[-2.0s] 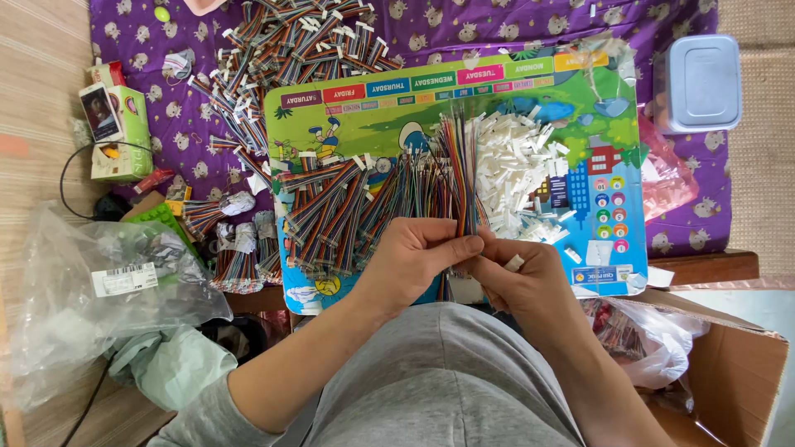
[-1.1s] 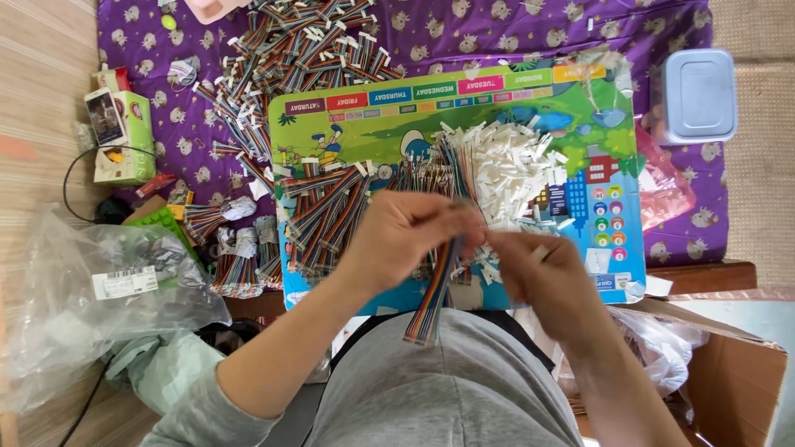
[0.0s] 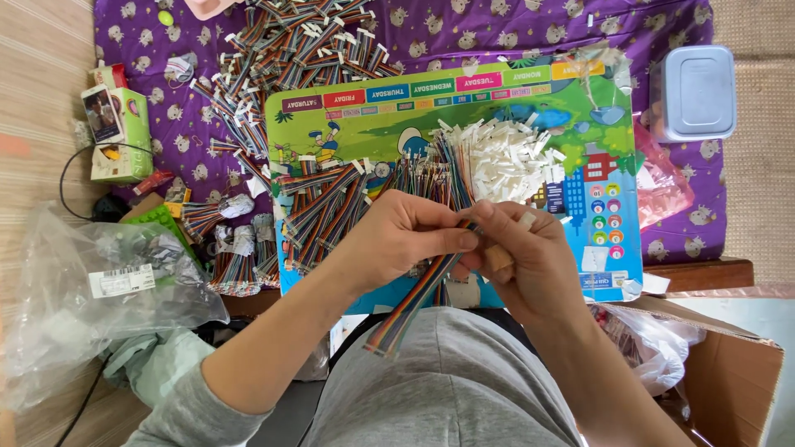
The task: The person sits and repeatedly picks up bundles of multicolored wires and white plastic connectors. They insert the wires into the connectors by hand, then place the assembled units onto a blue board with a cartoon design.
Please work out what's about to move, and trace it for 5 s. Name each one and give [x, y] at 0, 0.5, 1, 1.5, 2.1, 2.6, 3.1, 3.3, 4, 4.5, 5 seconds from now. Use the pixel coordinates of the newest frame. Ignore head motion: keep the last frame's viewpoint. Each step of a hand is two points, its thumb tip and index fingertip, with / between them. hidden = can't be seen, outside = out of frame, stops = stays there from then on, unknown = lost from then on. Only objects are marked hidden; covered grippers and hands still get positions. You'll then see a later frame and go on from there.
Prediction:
multicolored wire bundle: [420, 288] [408, 265] [404, 293] [392, 293] [381, 286] [380, 286] [378, 286] [377, 289] [379, 294] stops
white plastic connector: hidden hidden [470, 256] [450, 260] [460, 281] [461, 283] [460, 284] [457, 287] stops
handful of white connectors: [525, 221] [504, 252] hidden hidden hidden hidden hidden hidden hidden [489, 282] [494, 282]
left hand: [473, 239]/[479, 242] [456, 230]/[461, 239] [461, 272]/[462, 279] [450, 280]/[454, 286] [437, 294]/[438, 299] [439, 292]/[444, 297] [436, 294]/[439, 301] stops
right hand: [478, 203]/[461, 220] [512, 224]/[464, 201] [474, 234]/[467, 250] [458, 273]/[444, 258] [472, 286]/[458, 269] [472, 289]/[459, 271] [465, 289]/[455, 273] [466, 293]/[455, 276] [460, 290]/[454, 280] stops

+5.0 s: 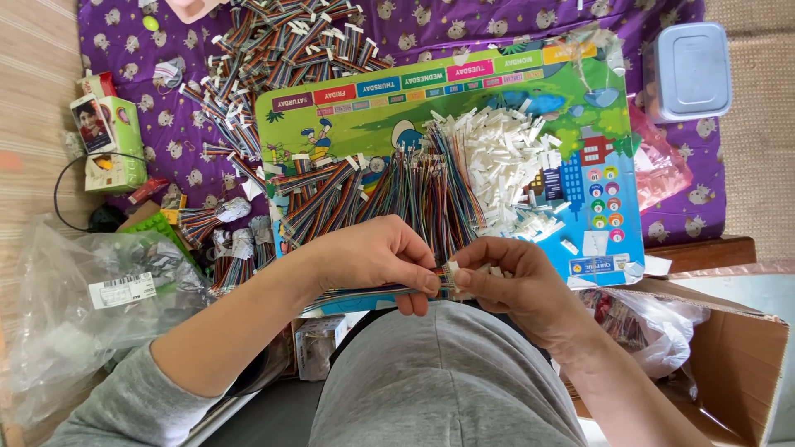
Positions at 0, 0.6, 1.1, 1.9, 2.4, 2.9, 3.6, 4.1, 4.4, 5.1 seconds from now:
multicolored wire bundle: [375, 293] [379, 296] [380, 294] [379, 290] [388, 291] [393, 290] [413, 285] [428, 281] [459, 284] [456, 289]
white plastic connector: [452, 276] [456, 277] [450, 276] [459, 267] [469, 262] [473, 264] [468, 264] [462, 274] [482, 280] [486, 285]
handful of white connectors: [494, 271] [494, 273] [492, 276] [503, 268] [513, 261] [516, 263] [510, 267] [503, 278] [523, 283] [526, 291]
left hand: [435, 286]/[440, 293] [440, 289]/[444, 295] [436, 285]/[441, 293] [430, 264]/[434, 288] [437, 256]/[439, 283] [437, 258]/[447, 279] [439, 258]/[446, 282] [446, 278]/[435, 298] [471, 291]/[464, 317] [474, 295]/[451, 315]
right hand: [457, 279]/[453, 271] [461, 280]/[456, 274] [450, 277]/[449, 273] [464, 274]/[456, 266] [474, 269]/[468, 264] [474, 271]/[468, 265] [472, 271]/[468, 266] [464, 277]/[466, 278] [482, 282]/[479, 276] [488, 286]/[485, 281]

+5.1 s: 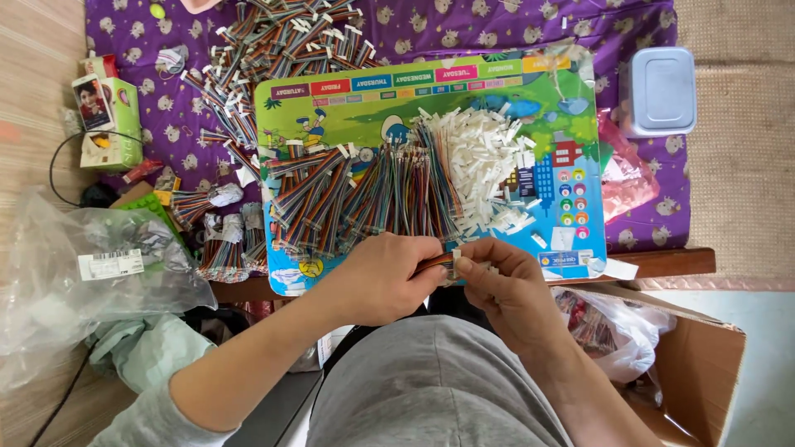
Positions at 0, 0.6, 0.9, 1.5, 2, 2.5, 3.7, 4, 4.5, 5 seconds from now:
multicolored wire bundle: [429, 263] [325, 200] [323, 201] [323, 201] hidden hidden hidden hidden hidden hidden
multicolored wire bundle: hidden hidden hidden [459, 212] [465, 229] [469, 233] [499, 230] [493, 231] [466, 246] [456, 265]
white plastic connector: [456, 261] [332, 151] hidden hidden hidden hidden hidden hidden hidden hidden
left hand: [443, 267]/[422, 284] [339, 171]/[324, 156] [424, 203]/[424, 200] [429, 220]/[431, 221] [449, 236]/[450, 228] [463, 233]/[462, 232] [482, 264]/[489, 248] [476, 295]/[481, 278] [470, 317]/[475, 303] [468, 333]/[486, 307]
right hand: [458, 264]/[457, 260] [463, 233]/[473, 234] [447, 229]/[459, 230] [476, 242]/[475, 254] [504, 243]/[517, 268] [478, 262]/[480, 267] [479, 279]/[481, 283] [470, 301]/[466, 304] [463, 315]/[459, 325] [466, 322]/[465, 327]

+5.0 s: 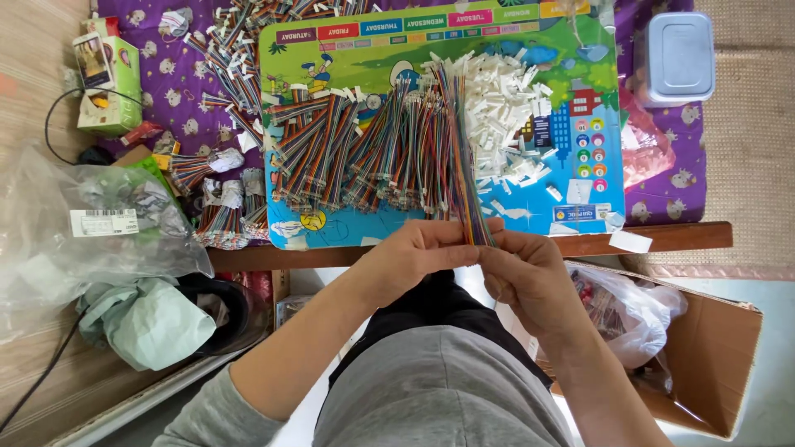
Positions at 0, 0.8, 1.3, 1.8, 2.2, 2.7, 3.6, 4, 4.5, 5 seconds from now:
multicolored wire bundle: [467, 186] [460, 134] [444, 180] [443, 291] [440, 298] [433, 291] [404, 272] [414, 280] [388, 286] [392, 277]
white plastic connector: hidden hidden hidden hidden hidden hidden hidden [459, 242] [461, 257] [474, 265]
handful of white connectors: hidden hidden hidden hidden hidden hidden [496, 274] [492, 270] [503, 277] [517, 290]
left hand: [482, 250]/[500, 227] [511, 152]/[501, 171] [431, 104]/[450, 100] [488, 246]/[484, 252] [483, 257]/[480, 258] [477, 250]/[474, 251] [447, 251]/[457, 249] [460, 269]/[467, 270] [457, 287]/[460, 285] [457, 285]/[459, 285]
right hand: [476, 254]/[475, 261] [475, 219]/[481, 233] [464, 251]/[453, 262] [468, 213]/[466, 227] [482, 221]/[477, 240] [488, 207]/[468, 225] [466, 255]/[459, 244] [466, 241]/[448, 224] [469, 267]/[459, 257] [485, 271]/[473, 255]

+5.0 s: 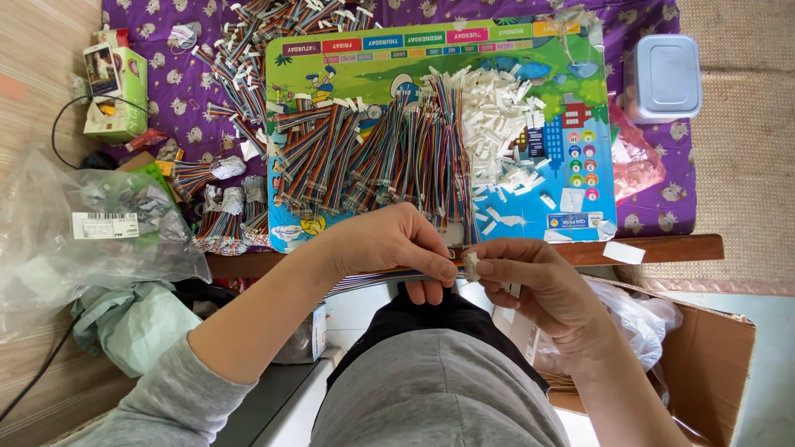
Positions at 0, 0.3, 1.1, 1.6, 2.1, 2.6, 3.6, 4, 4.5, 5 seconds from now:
multicolored wire bundle: [391, 274] [393, 276] [392, 282] [390, 283] [391, 288] [385, 292] [389, 294] [394, 289] [423, 262] [338, 150]
white plastic connector: [471, 264] [474, 268] [472, 275] [470, 272] [471, 281] [463, 278] [459, 278] [453, 279] [452, 257] [356, 134]
handful of white connectors: [512, 288] [515, 291] [512, 299] [511, 300] [506, 307] [502, 305] [498, 279] [491, 282] [486, 264] hidden
left hand: [454, 280]/[455, 281] [456, 279]/[456, 282] [455, 284]/[458, 287] [456, 284]/[458, 290] [455, 291]/[458, 296] [447, 293]/[454, 294] [447, 290]/[449, 303] [439, 286]/[439, 305] [439, 261]/[429, 277] [362, 148]/[358, 130]
right hand: [481, 270]/[470, 254] [485, 271]/[468, 255] [482, 277]/[465, 261] [478, 277]/[465, 259] [477, 282]/[464, 270] [470, 278]/[461, 270] [458, 280]/[458, 274] [450, 276]/[450, 270] [454, 258]/[455, 255] [464, 222]/[478, 217]

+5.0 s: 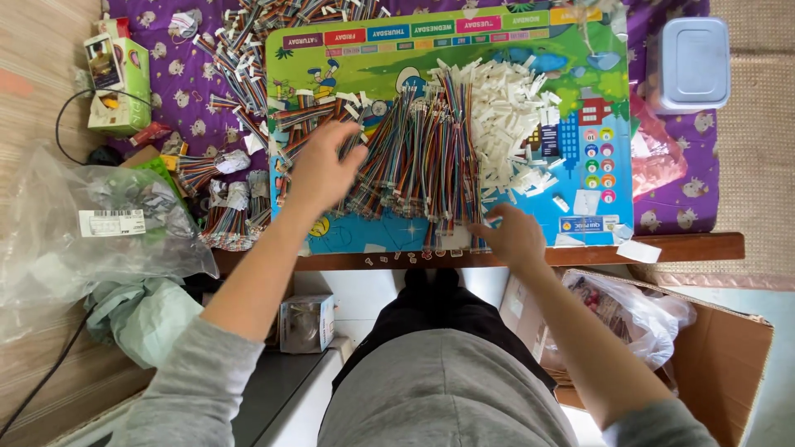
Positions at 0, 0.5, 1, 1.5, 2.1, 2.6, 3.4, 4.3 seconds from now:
multicolored wire bundle: [342, 149] [322, 156] stops
multicolored wire bundle: hidden [479, 184] [482, 176] [451, 200] [434, 300] [431, 317] [420, 308] [434, 330]
white plastic connector: [359, 134] [350, 111] stops
handful of white connectors: hidden hidden hidden hidden hidden hidden [507, 294] [501, 335]
left hand: [366, 150]/[361, 130] [482, 213]/[482, 217] [486, 224]/[494, 225] [478, 238]/[485, 234] [479, 252]/[472, 267] [477, 277]/[481, 281] [465, 271]/[468, 271] [473, 348]/[473, 349]
right hand: [471, 224]/[486, 218] [495, 194]/[488, 204] [477, 236]/[477, 248] [463, 262]/[471, 278] [482, 227]/[470, 235] [473, 243]/[469, 245] [498, 236]/[460, 233] [470, 315]/[457, 307]

